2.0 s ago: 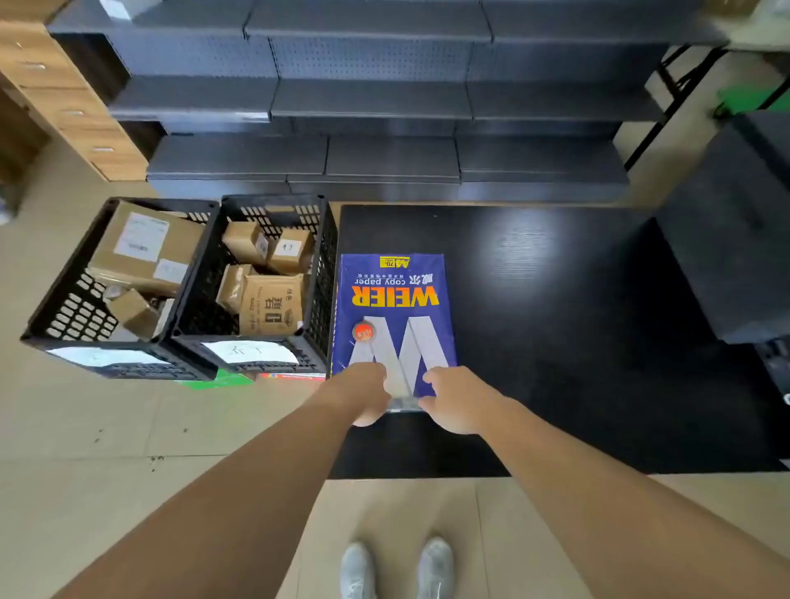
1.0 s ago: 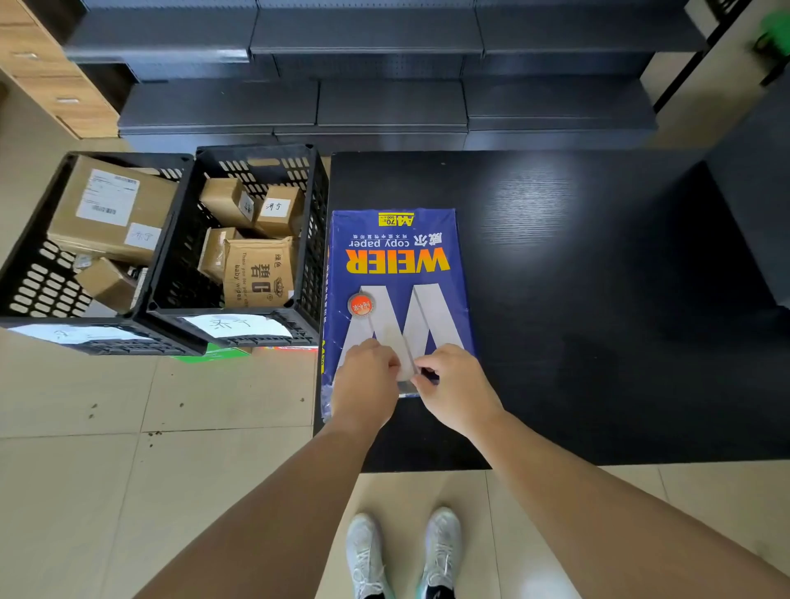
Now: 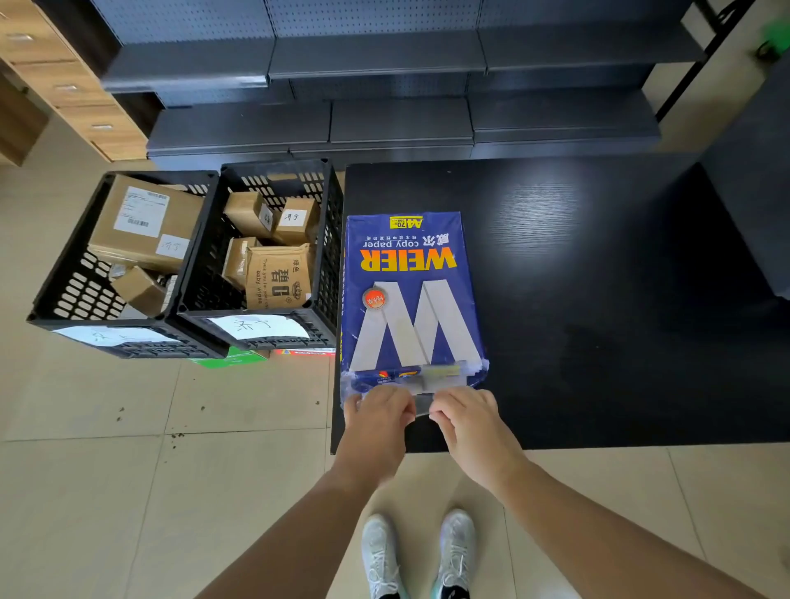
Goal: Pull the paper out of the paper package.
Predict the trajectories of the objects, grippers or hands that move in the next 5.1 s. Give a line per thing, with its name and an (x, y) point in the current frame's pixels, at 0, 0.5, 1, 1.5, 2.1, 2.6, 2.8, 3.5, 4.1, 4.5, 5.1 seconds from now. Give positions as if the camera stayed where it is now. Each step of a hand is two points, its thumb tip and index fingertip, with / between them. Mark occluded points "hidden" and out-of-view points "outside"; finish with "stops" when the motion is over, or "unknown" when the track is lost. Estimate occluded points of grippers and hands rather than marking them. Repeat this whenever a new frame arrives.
stack of white paper: hidden hidden (446, 370) (445, 372) (442, 369) (442, 368) (442, 368) (440, 370) (441, 377) (425, 394) (422, 404)
left hand: (397, 411)/(411, 418) (402, 393)/(408, 392) (407, 390)/(409, 371) (409, 372)/(413, 367) (403, 368)/(410, 360) (403, 368)/(410, 358) (404, 368)/(411, 356) (405, 370)/(412, 359) (396, 389)/(405, 379) (382, 408)/(376, 392) (367, 419)/(360, 423)
right hand: (442, 412)/(439, 422) (427, 399)/(428, 402) (436, 390)/(435, 389) (476, 374)/(475, 375) (483, 370)/(481, 399) (480, 370)/(478, 394) (479, 372)/(477, 400) (480, 370)/(473, 384) (482, 376)/(482, 381) (486, 400)/(487, 400) (481, 405)/(480, 405)

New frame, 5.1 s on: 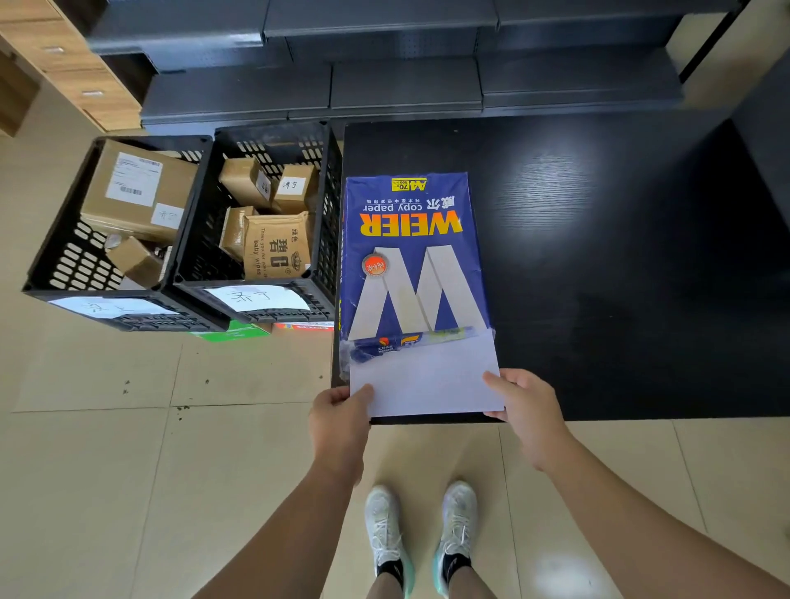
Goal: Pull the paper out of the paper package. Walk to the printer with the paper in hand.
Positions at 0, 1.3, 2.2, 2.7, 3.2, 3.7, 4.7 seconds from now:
stack of white paper: (425, 374) (475, 430) outside hidden hidden hidden outside
left hand: (367, 388)/(360, 393) (406, 516)/(401, 503) (722, 520)/(732, 520) unknown
right hand: (486, 375)/(485, 375) (567, 515)/(558, 534) outside unknown

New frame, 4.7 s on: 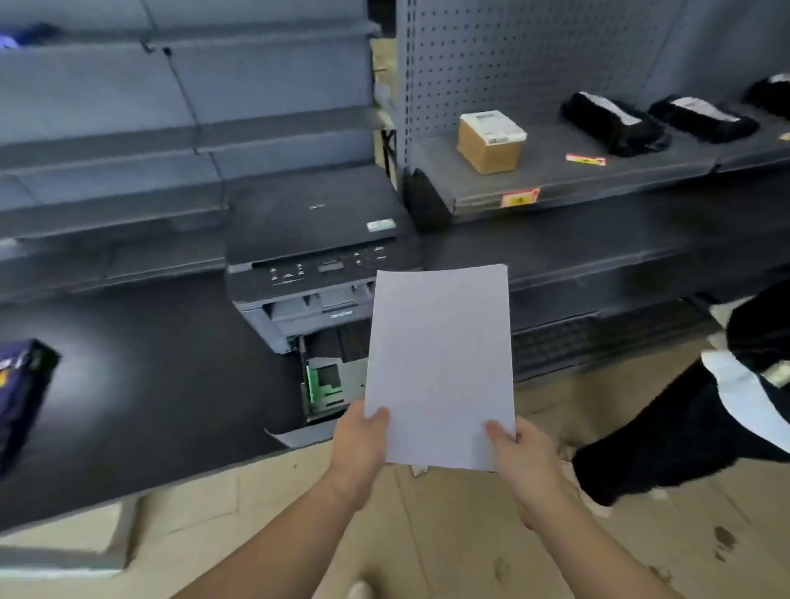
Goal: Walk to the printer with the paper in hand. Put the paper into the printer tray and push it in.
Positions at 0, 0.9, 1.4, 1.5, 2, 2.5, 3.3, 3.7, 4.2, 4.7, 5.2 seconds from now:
stack of white paper: (441, 367) (369, 380) (358, 376) (360, 375) (360, 370) (359, 368) (358, 373) (360, 368) (358, 364) stops
left hand: (380, 409)/(391, 398) (330, 417)/(337, 411) (323, 410)/(330, 401) (325, 410)/(330, 401) (329, 398)/(327, 380) (328, 395)/(322, 382) (321, 395)/(322, 389) (328, 383)/(322, 376) (325, 374)/(316, 368) (324, 367)/(314, 359) (313, 389)/(307, 374)
right hand: (489, 424)/(485, 434) (414, 402)/(409, 405) (398, 391)/(398, 391) (401, 391)/(398, 392) (406, 382)/(399, 378) (404, 376)/(398, 370) (401, 377)/(394, 379) (399, 364)/(395, 363) (392, 356)/(389, 355) (395, 366)/(390, 363) (401, 372)/(396, 366)

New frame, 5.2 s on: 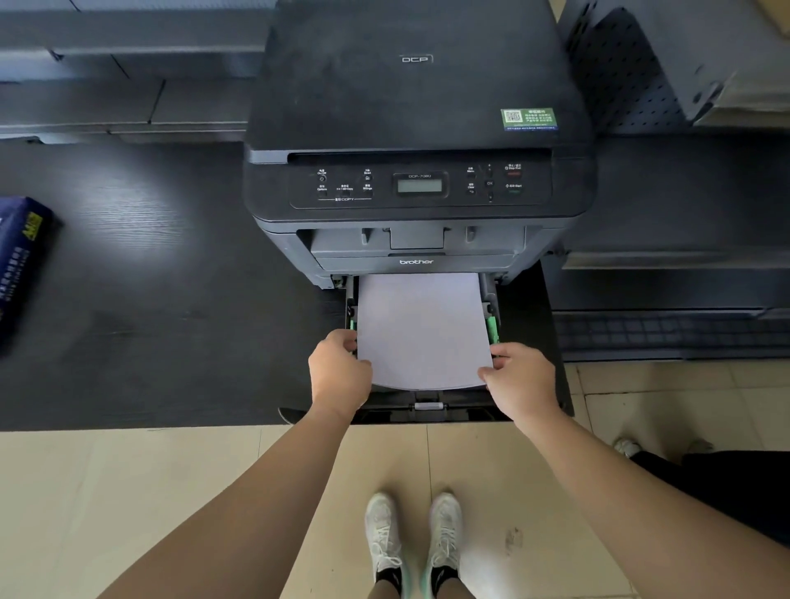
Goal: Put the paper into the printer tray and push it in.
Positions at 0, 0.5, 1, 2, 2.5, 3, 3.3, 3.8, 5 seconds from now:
printer paper tray: (423, 352) (423, 352) (423, 352) (423, 352) (423, 352) (423, 352) (423, 352) (423, 352) (415, 286)
left hand: (356, 363)/(352, 336) (344, 355)/(345, 341) (351, 357)/(350, 350) (346, 358)/(350, 347) (348, 356)/(349, 348) (343, 360)/(354, 361) (348, 357)/(352, 357) (315, 405)/(277, 353) (336, 281)/(317, 263)
right hand: (488, 372)/(482, 359) (494, 348)/(503, 344) (495, 354)/(501, 357) (490, 351)/(494, 354) (484, 350)/(495, 354) (491, 351)/(493, 362) (488, 351)/(494, 357) (529, 420)/(561, 363) (498, 281)/(505, 277)

